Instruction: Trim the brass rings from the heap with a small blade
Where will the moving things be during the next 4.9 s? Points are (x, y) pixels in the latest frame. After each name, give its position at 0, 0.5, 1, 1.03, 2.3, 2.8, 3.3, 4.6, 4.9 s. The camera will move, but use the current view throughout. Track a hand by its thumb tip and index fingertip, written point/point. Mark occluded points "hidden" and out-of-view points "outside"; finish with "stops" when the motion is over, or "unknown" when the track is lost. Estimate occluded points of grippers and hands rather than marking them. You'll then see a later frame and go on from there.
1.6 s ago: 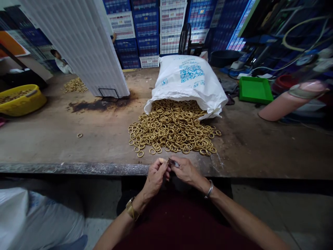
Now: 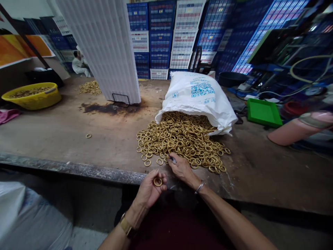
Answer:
small blade with grey handle: (172, 160) (185, 166) (182, 165) (182, 166) (173, 162) (169, 158) (178, 166) (183, 168) (175, 175)
bunch of brass rings: hidden hidden hidden hidden (164, 189) (160, 183) (163, 177) hidden hidden
brass ring: hidden hidden hidden hidden hidden hidden (169, 164) (172, 171) (171, 170)
left hand: (158, 169)/(160, 176) (173, 170)/(173, 173) (174, 175)/(174, 177) (175, 175)/(174, 177) (168, 172)/(168, 179) (166, 174)/(165, 171) (168, 165)/(166, 169) (171, 171)/(171, 175) (170, 170)/(170, 174)
right hand: (170, 161)/(168, 162) (176, 170)/(177, 174) (174, 168)/(176, 172) (174, 168)/(175, 172) (171, 165)/(172, 162) (170, 160)/(170, 159) (175, 167)/(172, 166) (176, 169)/(175, 172) (176, 178)/(173, 180)

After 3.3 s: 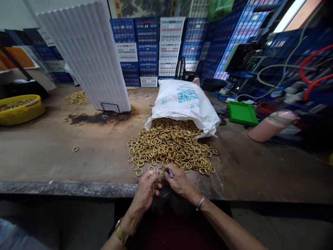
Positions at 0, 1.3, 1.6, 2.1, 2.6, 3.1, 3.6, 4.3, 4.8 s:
small blade with grey handle: (170, 172) (174, 174) (167, 182) (166, 174) (162, 168) (169, 176) (171, 174) (168, 182) (167, 183)
brass ring: (161, 172) (163, 178) (162, 178) (164, 181) hidden hidden hidden hidden hidden
left hand: (159, 172)/(158, 176) (162, 178)/(163, 182) (161, 177)/(161, 181) (160, 183)/(162, 187) (153, 178)/(155, 180) (157, 175)/(159, 178) (162, 178)/(163, 184) (161, 180)/(161, 187) (161, 181)/(161, 189)
right hand: (166, 173)/(164, 173) (168, 175)/(167, 178) (169, 185)/(166, 187) (168, 178)/(166, 177) (162, 171)/(163, 168) (165, 177)/(165, 177) (164, 176)/(166, 178) (167, 184)/(167, 189) (167, 186)/(165, 190)

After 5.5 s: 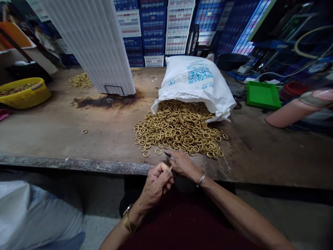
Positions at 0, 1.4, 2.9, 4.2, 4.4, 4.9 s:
small blade with grey handle: (169, 155) (179, 161) (174, 165) (176, 153) (178, 153) (183, 155)
left hand: (167, 167)/(167, 174) (170, 164)/(168, 167) (172, 162)/(171, 169) (165, 161)/(165, 161) (163, 159)/(164, 161) (167, 159)/(168, 158)
right hand: (170, 159)/(168, 159) (173, 162)/(173, 162) (176, 168)/(172, 169) (181, 156)/(178, 154) (181, 156)/(179, 156) (175, 160)/(178, 163)

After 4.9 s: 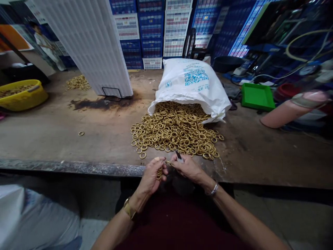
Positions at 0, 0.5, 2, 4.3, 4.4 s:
small blade with grey handle: (179, 157) (177, 157) (171, 167) (193, 159) (195, 158)
bunch of brass rings: (159, 174) hidden hidden (175, 171) (175, 172)
left hand: (163, 161)/(164, 160) (166, 163)/(167, 166) (167, 164)/(166, 172) (182, 162)/(180, 163) (182, 162)/(180, 163)
right hand: (171, 162)/(174, 165) (170, 160)/(172, 164) (173, 170)/(170, 172) (186, 162)/(184, 158) (186, 162)/(185, 159)

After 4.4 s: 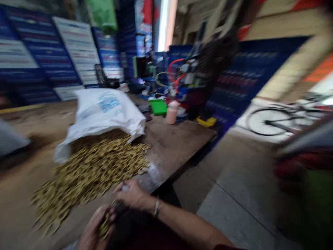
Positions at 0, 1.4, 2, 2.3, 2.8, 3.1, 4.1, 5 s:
small blade with grey handle: (125, 187) (114, 198) (109, 217) (108, 217) (112, 201) (102, 193) (113, 196) (108, 199)
bunch of brass rings: (105, 225) (89, 249) outside outside outside outside (85, 239) hidden
brass ring: (114, 203) (99, 217) (95, 223) (94, 225) (88, 230) hidden hidden hidden
brass ring: hidden hidden hidden hidden hidden hidden (101, 208) (97, 216)
left hand: (110, 204)/(112, 204) (91, 224)/(95, 230) (90, 225)/(95, 230) (91, 224)/(95, 232) (81, 235)/(88, 241) (83, 232)/(86, 238) (87, 219)/(91, 215) (92, 219)/(99, 221)
right hand: (116, 200)/(114, 197) (104, 209)/(109, 212) (114, 218)/(110, 223) (114, 218)/(110, 221) (114, 204)/(112, 202) (104, 195)/(104, 193) (105, 202)/(105, 205) (99, 211)/(103, 215)

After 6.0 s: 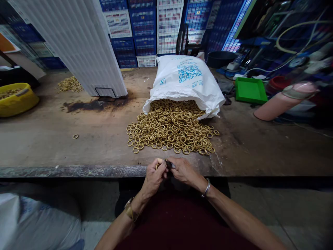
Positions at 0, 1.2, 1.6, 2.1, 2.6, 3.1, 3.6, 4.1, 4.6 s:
small blade with grey handle: (170, 165) (180, 150) (183, 154) (181, 156) (179, 156) (170, 165) (174, 155) (175, 151) (182, 151)
brass ring: hidden (171, 155) (172, 160) (170, 161) (170, 162) (166, 162) (169, 165) (164, 165) hidden
left hand: (165, 162)/(165, 168) (171, 190)/(173, 191) (167, 168)/(171, 159) (169, 164)/(170, 164) (171, 163)/(171, 167) (169, 162)/(169, 165) (168, 165)/(167, 169) (165, 163)/(164, 162) (166, 157)/(166, 155)
right hand: (172, 167)/(169, 170) (171, 154)/(175, 156) (175, 156)/(178, 158) (172, 159)/(172, 157) (171, 159)/(172, 163) (174, 168)/(170, 170) (178, 160)/(175, 158) (180, 154)/(178, 153) (175, 156)/(177, 158)

